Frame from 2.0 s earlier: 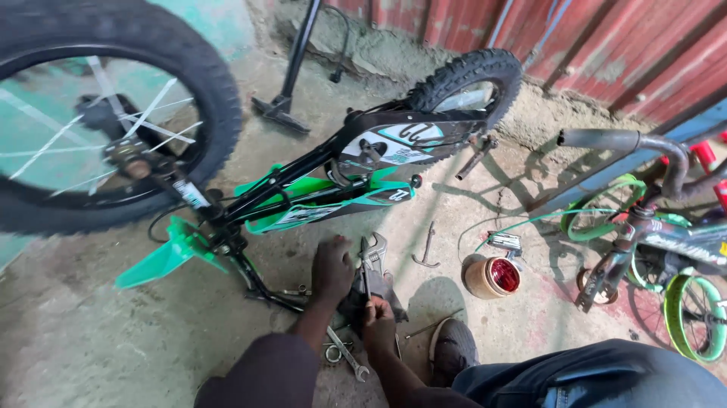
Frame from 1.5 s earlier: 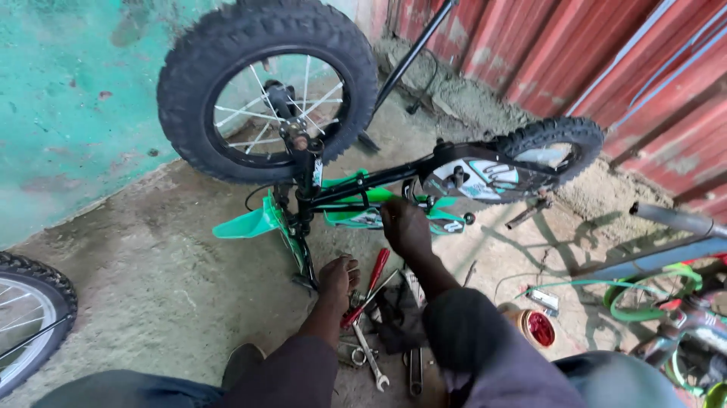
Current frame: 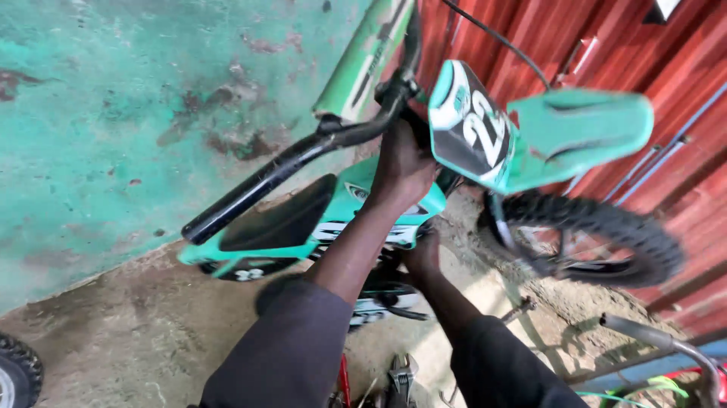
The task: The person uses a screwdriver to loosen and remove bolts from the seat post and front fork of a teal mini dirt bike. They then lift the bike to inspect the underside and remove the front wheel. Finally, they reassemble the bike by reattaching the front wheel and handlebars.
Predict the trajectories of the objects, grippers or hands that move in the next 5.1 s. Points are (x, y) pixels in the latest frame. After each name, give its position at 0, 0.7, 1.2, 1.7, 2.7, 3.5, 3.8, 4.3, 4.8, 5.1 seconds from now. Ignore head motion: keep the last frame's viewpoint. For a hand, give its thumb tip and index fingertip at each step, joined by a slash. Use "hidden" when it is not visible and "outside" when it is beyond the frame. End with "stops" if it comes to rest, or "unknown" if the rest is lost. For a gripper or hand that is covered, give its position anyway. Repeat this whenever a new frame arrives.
teal mini dirt bike: (381, 210) (338, 261) (348, 275) (349, 303) (343, 287) (345, 270) (349, 261) (345, 256) (268, 232) (215, 207)
left hand: (416, 161)/(409, 161) (414, 274)/(420, 276) (382, 331)/(374, 325) (326, 312)/(357, 299) (322, 315)/(341, 306) (307, 235)/(316, 269) (307, 224)/(305, 264) (305, 220)/(302, 247) (217, 213)/(234, 219) (159, 191)/(174, 197)
right hand: (409, 228)/(407, 230) (481, 280)/(468, 279) (441, 212)/(438, 229) (435, 231)/(431, 217) (434, 198)/(434, 190) (445, 181)/(449, 181) (434, 217)/(468, 210) (436, 216)/(449, 221) (352, 171)/(354, 167) (297, 135)/(296, 127)

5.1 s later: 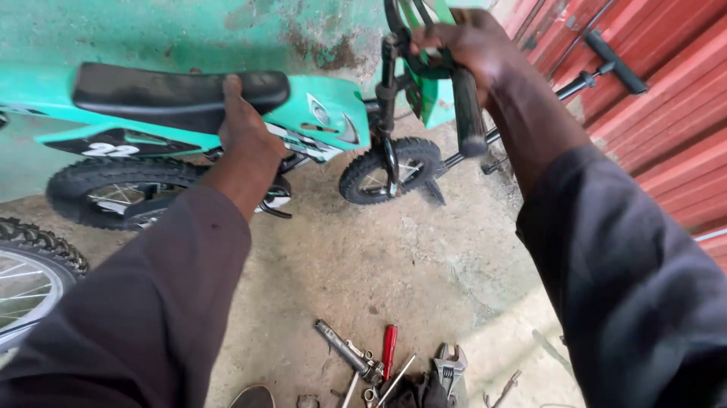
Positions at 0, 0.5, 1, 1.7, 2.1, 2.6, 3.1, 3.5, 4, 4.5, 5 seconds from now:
teal mini dirt bike: (284, 119) (234, 111) (231, 114) (309, 145) (381, 184) (436, 225) (422, 226) (460, 227) (530, 293) (605, 389) (621, 337)
left hand: (224, 85)/(239, 96) (162, 66)/(193, 88) (174, 75)/(204, 98) (239, 127)/(260, 141) (346, 143)/(331, 169) (404, 179)/(381, 191) (393, 181)/(375, 196) (426, 165)/(397, 174) (493, 165)/(472, 162) (536, 254)/(527, 245) (622, 217)/(619, 244)
right hand: (419, 42)/(417, 30) (363, 52)/(359, 35) (374, 68)/(376, 49) (411, 145)/(394, 155) (498, 211)/(511, 209) (543, 262)/(632, 206) (606, 199)/(602, 184) (683, 214)/(676, 202) outside unknown

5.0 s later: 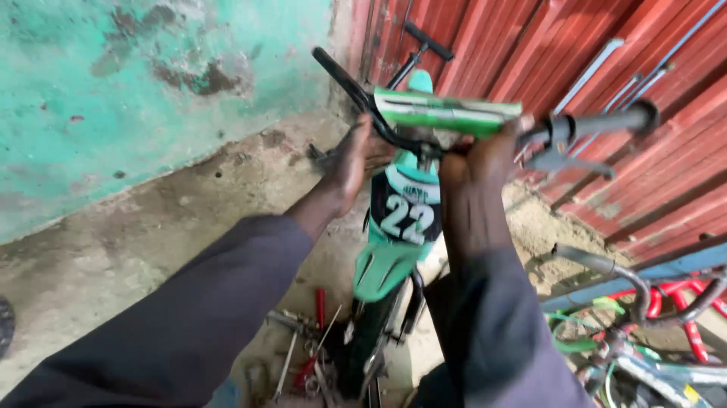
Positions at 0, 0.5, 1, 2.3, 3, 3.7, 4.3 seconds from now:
teal mini dirt bike: (403, 198) (354, 190) (304, 154) (244, 157) (235, 147) (141, 167) (59, 181)
left hand: (372, 122)/(398, 145) (352, 110)/(352, 131) (224, 107)/(235, 124) (168, 81)/(174, 80) (240, 95)/(220, 108) (14, 124)/outside outside
right hand: (529, 108)/(500, 122) (467, 122)/(436, 119) (309, 143)/(277, 150) (182, 158)/(188, 166) (312, 117)/(302, 117) (313, 142)/(304, 153) (262, 135)/(251, 151)

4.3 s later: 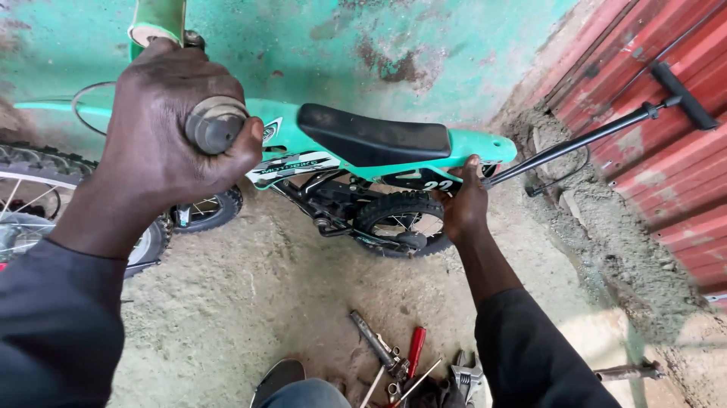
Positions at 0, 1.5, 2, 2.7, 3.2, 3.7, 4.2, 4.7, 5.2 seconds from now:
teal mini dirt bike: (301, 153) (326, 217) (176, 255) (106, 202) (115, 210) stops
left hand: (255, 133)/(236, 134) (462, 321)/(425, 322) unknown
right hand: (480, 161)/(455, 170) (534, 203)/(500, 217) (383, 156)/(380, 171) (289, 203)/(287, 203) (433, 273)/(421, 264) (567, 382)/(569, 362) (538, 310)/(539, 290) (524, 318)/(523, 297) (521, 325)/(521, 305)

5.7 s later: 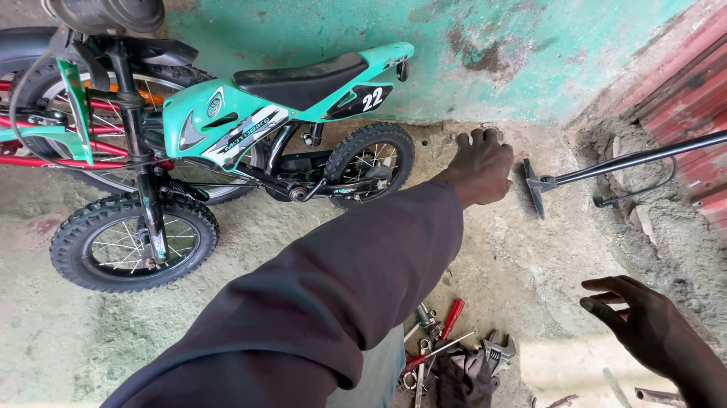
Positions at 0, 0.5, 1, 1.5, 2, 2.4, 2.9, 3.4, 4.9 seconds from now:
left hand: (508, 181)/(496, 163) (508, 183)/(496, 164) (510, 184)/(497, 167) (510, 184)/(497, 168) (511, 187)/(500, 166) (511, 188)/(498, 171) (506, 190)/(494, 174) (505, 188)/(494, 170) (293, 105)/(258, 69)
right hand: (591, 308)/(589, 291) (588, 309)/(586, 294) (594, 313)/(591, 298) (590, 314)/(586, 304) (592, 319)/(586, 305) (593, 321)/(588, 304) (585, 318)/(580, 306) (581, 316)/(576, 307) (522, 297)/(512, 283)

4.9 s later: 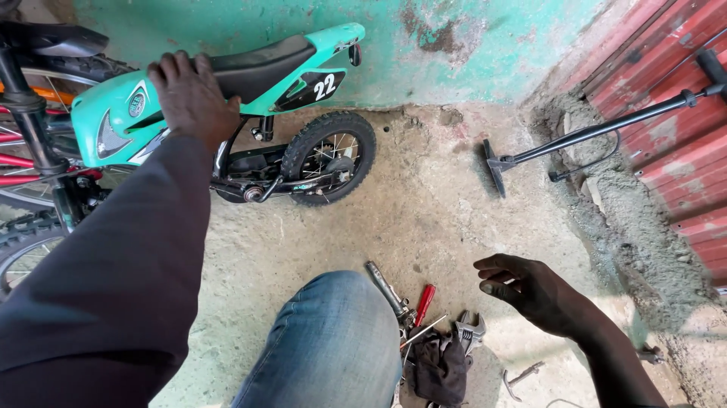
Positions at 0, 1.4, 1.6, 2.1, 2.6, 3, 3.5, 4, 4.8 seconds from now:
left hand: (235, 96)/(189, 56) (310, 239)/(308, 226) (420, 203)/(419, 184) (563, 302)/(549, 279) (384, 363)/(389, 342) (441, 348)/(428, 339) (572, 286)/(569, 267) (485, 254)/(487, 232) (472, 267)/(466, 247)
right hand: (486, 285)/(476, 271) (559, 310)/(549, 295) (612, 332)/(604, 316) (646, 367)/(643, 354) (655, 359)/(652, 340) (654, 345)/(648, 325) (659, 369)/(650, 346) (678, 384)/(674, 364) (608, 366)/(608, 352)

